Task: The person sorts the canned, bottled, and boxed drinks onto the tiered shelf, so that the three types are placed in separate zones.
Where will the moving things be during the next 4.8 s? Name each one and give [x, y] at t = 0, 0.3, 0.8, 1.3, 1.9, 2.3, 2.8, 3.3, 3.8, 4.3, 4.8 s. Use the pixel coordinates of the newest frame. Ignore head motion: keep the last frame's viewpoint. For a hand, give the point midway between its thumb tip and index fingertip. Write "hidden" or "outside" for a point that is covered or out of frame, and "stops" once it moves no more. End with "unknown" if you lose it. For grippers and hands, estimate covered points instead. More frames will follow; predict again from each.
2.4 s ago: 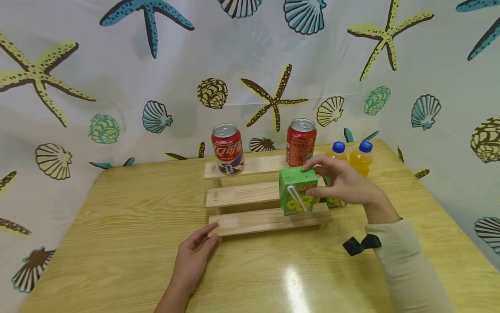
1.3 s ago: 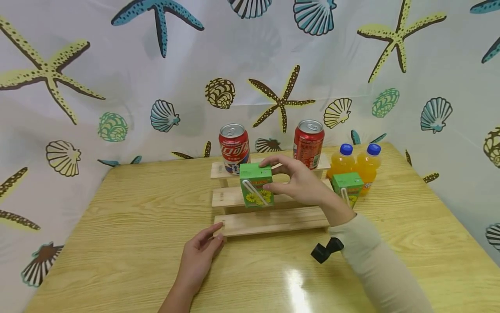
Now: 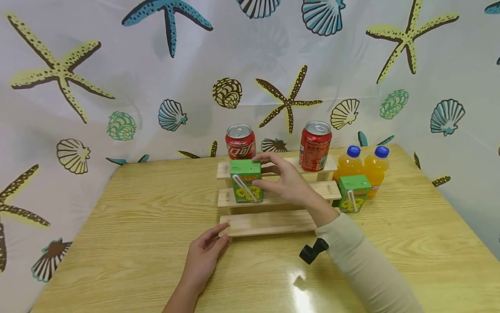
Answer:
green juice box with straw: [352, 194] [352, 194] [352, 194] [352, 194] [352, 194] [355, 189] [356, 192] [358, 191] [360, 190] [367, 183] [373, 178]
right hand: [240, 170] [244, 169] [264, 178] [314, 184] [336, 178] [338, 182] [336, 185] [334, 185] [337, 183] [343, 177] [347, 172]

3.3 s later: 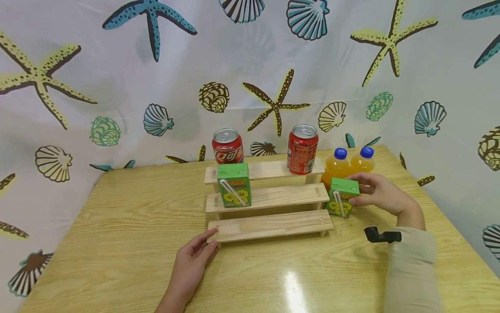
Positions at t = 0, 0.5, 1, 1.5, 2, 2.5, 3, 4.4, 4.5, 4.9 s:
green juice box with straw: [341, 197] [344, 196] [348, 188] [353, 185] [351, 180] [351, 177] [347, 175] [320, 175] [318, 176] [313, 176]
right hand: [323, 188] [326, 186] [332, 180] [335, 175] [334, 171] [335, 167] [332, 166] [308, 164] [306, 164] [301, 166]

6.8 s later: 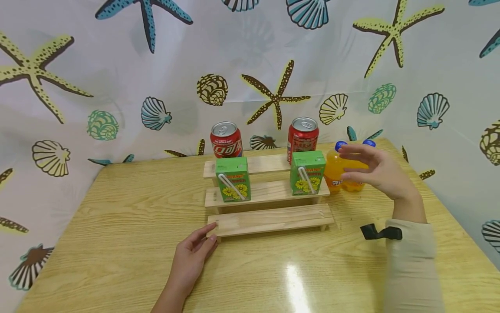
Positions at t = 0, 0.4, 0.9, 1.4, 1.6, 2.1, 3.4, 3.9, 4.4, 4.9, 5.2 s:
orange soda bottle with blue cap: [357, 168] [357, 168] [357, 168] [357, 168] [357, 168] [357, 168] [361, 167] [363, 166] [372, 159] [377, 157] [380, 157]
right hand: [320, 162] [330, 159] [343, 155] [346, 150] [345, 150] [341, 152] [334, 160] [335, 161] [343, 153] [348, 149] [349, 148]

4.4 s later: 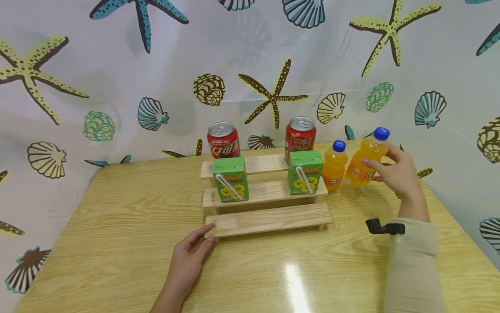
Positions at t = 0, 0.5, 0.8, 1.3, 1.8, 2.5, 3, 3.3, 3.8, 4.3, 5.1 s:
orange soda bottle with blue cap: [367, 158] [370, 155] [373, 154] [374, 157] [375, 159] [366, 165] [353, 168] [344, 172] [329, 179] [310, 186] [276, 199]
right hand: [341, 152] [345, 148] [347, 147] [349, 149] [349, 151] [340, 157] [329, 160] [322, 164] [308, 171] [289, 178] [259, 191]

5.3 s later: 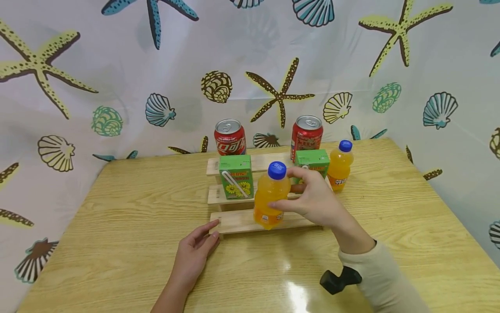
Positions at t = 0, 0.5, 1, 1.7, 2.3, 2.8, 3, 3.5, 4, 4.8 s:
orange soda bottle with blue cap: [272, 197] [257, 196] [249, 201] [245, 204] stops
right hand: [256, 188] [244, 187] [236, 193] [232, 196] [229, 195] [232, 195] [233, 195] [237, 190] [245, 185] [259, 178]

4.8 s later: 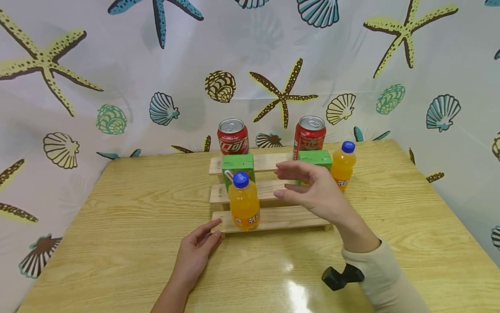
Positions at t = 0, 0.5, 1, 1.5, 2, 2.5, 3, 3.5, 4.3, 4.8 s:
right hand: [261, 178] [272, 172] [287, 165] [303, 154] [314, 148] [319, 145] [323, 144] stops

